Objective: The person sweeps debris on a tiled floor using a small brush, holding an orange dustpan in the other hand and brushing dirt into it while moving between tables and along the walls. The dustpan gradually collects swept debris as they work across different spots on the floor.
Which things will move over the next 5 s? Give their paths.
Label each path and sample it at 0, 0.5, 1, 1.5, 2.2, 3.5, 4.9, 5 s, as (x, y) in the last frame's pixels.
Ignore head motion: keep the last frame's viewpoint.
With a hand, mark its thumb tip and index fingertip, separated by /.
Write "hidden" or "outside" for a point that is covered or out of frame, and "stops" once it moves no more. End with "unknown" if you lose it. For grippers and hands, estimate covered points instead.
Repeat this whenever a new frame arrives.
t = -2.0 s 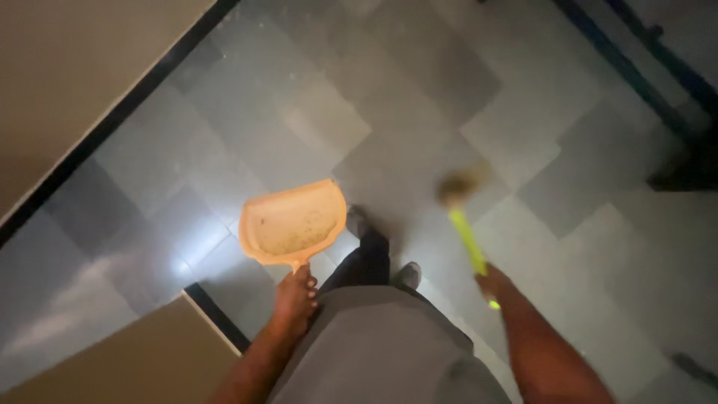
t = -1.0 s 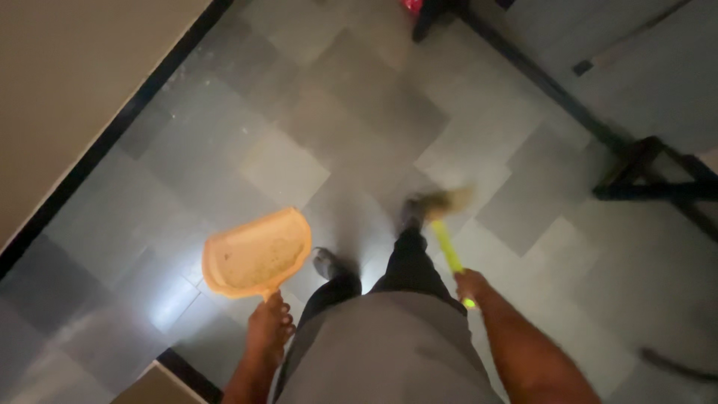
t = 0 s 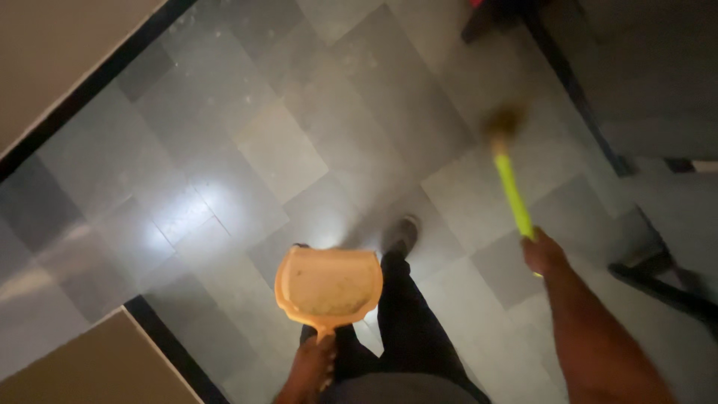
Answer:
orange plastic dustpan: (329, 288) (332, 269) (345, 269) (296, 242) (189, 219) (238, 126) (228, 116) (222, 91)
small broom with lime-green handle: (506, 176) (571, 241) (491, 131) (366, 154) (275, 161) outside outside outside
left hand: (332, 332)/(333, 344) (337, 317)/(340, 327) (356, 309)/(358, 322) (323, 284)/(331, 296) (228, 242)/(237, 250) (276, 146)/(293, 145) (276, 131)/(294, 130) (271, 104)/(291, 102)
right hand: (520, 229)/(525, 224) (542, 275)/(558, 269) (513, 190)/(526, 166) (429, 226)/(436, 194) (335, 180)/(335, 156) (434, 3)/(445, 0) outside outside

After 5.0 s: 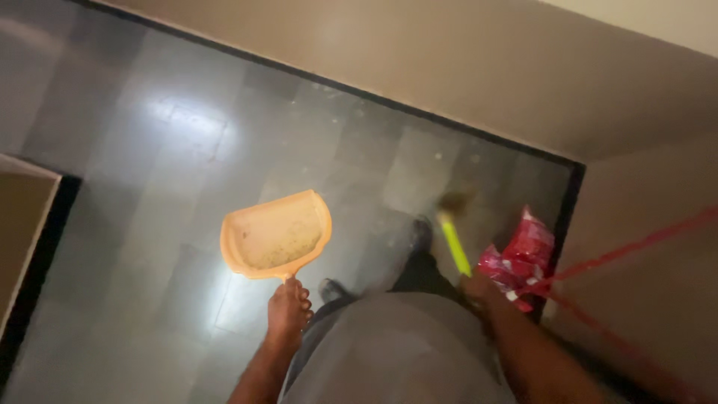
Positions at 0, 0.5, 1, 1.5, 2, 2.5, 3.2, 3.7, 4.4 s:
orange plastic dustpan: (277, 236) (358, 203) (344, 196) (303, 248) (256, 344) (243, 370) (275, 334) (267, 340) (273, 334)
small broom with lime-green handle: (451, 235) (572, 225) (548, 207) (405, 168) (349, 232) (297, 280) (285, 207) (303, 152) (320, 136)
left hand: (292, 275)/(303, 288) (373, 265)/(365, 266) (347, 242)/(355, 255) (323, 293)/(334, 301) (289, 373)/(302, 375) (281, 383)/(295, 381) (314, 335)/(328, 327) (308, 334)/(321, 326) (313, 329)/(327, 322)
right hand: (460, 269)/(468, 275) (545, 251)/(549, 255) (530, 240)/(537, 242) (435, 210)/(439, 195) (372, 253)/(375, 254) (349, 272)/(359, 264) (338, 194)/(327, 184) (339, 158)/(337, 153) (365, 137)/(373, 138)

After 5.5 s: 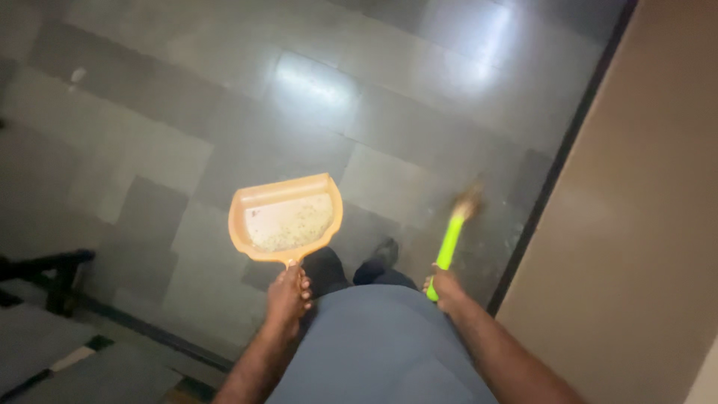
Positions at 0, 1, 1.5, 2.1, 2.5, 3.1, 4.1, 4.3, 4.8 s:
orange plastic dustpan: (286, 220) (210, 235) (177, 209) (163, 174) (165, 77) outside outside outside outside
small broom with lime-green handle: (453, 232) (379, 161) (268, 196) (267, 125) (354, 62) (348, 36) outside outside (355, 7)
left hand: (294, 263)/(302, 274) (233, 266)/(246, 273) (204, 237)/(219, 242) (184, 204)/(200, 209) (181, 112)/(196, 123) (192, 26)/(205, 42) outside outside outside
right hand: (433, 255)/(429, 266) (385, 193)/(389, 201) (321, 201)/(325, 187) (308, 142)/(321, 140) (356, 95)/(360, 104) (348, 65)/(350, 75) outside outside (340, 31)/(337, 35)

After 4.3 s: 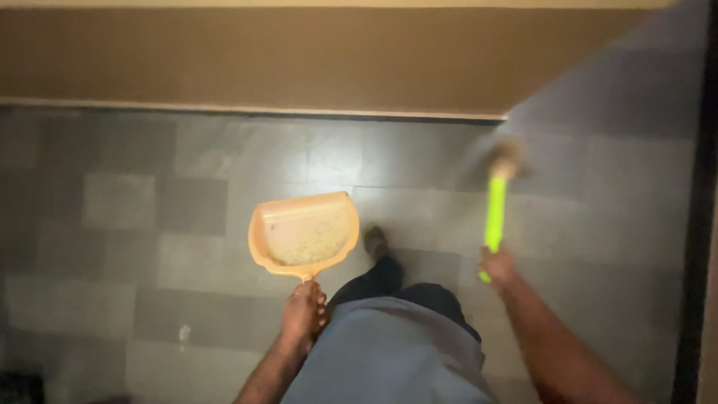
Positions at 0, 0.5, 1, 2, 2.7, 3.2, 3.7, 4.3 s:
orange plastic dustpan: (304, 235) (342, 223) (388, 238) (527, 230) (635, 208) (641, 234) (705, 283) (704, 327)
small broom with lime-green handle: (497, 196) (478, 257) (458, 282) (510, 358) (562, 383) (585, 300) outside outside
left hand: (308, 277)/(316, 291) (336, 271)/(341, 289) (376, 283)/(380, 300) (494, 265)/(487, 281) (587, 223)/(571, 234) (595, 240)/(577, 247) (653, 286)/(630, 293) (660, 347)/(636, 351)
right hand: (480, 242)/(485, 243) (479, 294)/(470, 291) (485, 334)/(481, 340) (501, 375)/(492, 385) (491, 396)/(491, 399) (549, 341)/(541, 344) outside outside

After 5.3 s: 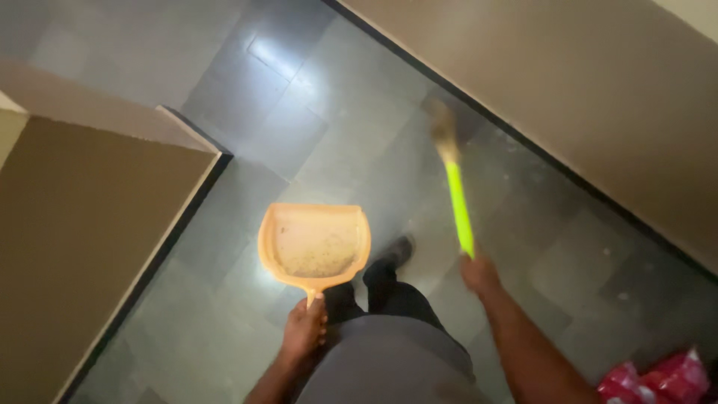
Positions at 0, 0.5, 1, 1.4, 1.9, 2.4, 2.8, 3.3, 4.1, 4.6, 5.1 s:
orange plastic dustpan: (314, 246) (291, 288) (282, 360) (293, 399) (320, 326) (366, 350) (410, 387) outside outside (474, 390) (395, 369)
small broom with lime-green handle: (454, 181) (376, 213) (348, 305) (375, 248) (416, 239) (395, 227) (427, 218) (486, 322) (435, 269) (406, 215) (395, 258)
left hand: (320, 296)/(321, 312) (311, 333)/(319, 349) (317, 389)/(334, 399) outside (370, 345)/(384, 348) (412, 355)/(429, 356) (459, 378)/(476, 372) outside (604, 400)/(614, 387) (524, 371)/(532, 365) (443, 351)/(454, 349)
right hand: (461, 250)/(473, 239) (393, 245)/(394, 251) (388, 307)/(391, 304) (409, 272)/(413, 271) (455, 229)/(457, 231) (471, 202)/(482, 196) (467, 197)/(483, 193) (516, 264)/(512, 246) (490, 247)/(479, 229) (446, 209)/(452, 199) (433, 225)/(430, 222)

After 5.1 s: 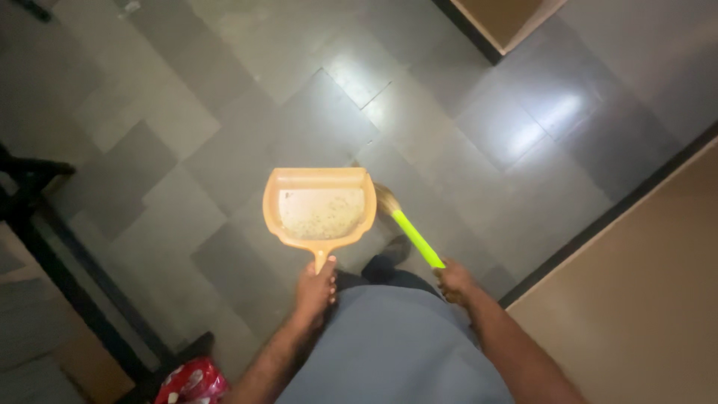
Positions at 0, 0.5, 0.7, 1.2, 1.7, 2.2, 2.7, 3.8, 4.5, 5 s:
orange plastic dustpan: (320, 209) (329, 166) (346, 145) (358, 56) (371, 47) (376, 43) (406, 34) (426, 115) (496, 130) (545, 99)
small broom with lime-green handle: (404, 223) (491, 180) (424, 151) (499, 103) (535, 33) (495, 89) (462, 121) (531, 223) (430, 347) (569, 225)
left hand: (333, 258)/(331, 267) (344, 216)/(342, 225) (356, 193)/(353, 203) (358, 106)/(354, 119) (359, 93)/(351, 105) (365, 87)/(359, 96) (389, 77)/(380, 87) (399, 153)/(387, 160) (456, 152)/(442, 161) (508, 120)/(494, 129)
right hand: (433, 267)/(433, 264) (488, 245)/(488, 253) (443, 214)/(443, 219) (477, 147)/(477, 149) (512, 62)/(504, 68) (488, 116)/(483, 124) (460, 172)/(467, 167) (484, 265)/(496, 265) (402, 343)/(399, 347) (530, 250)/(518, 256)

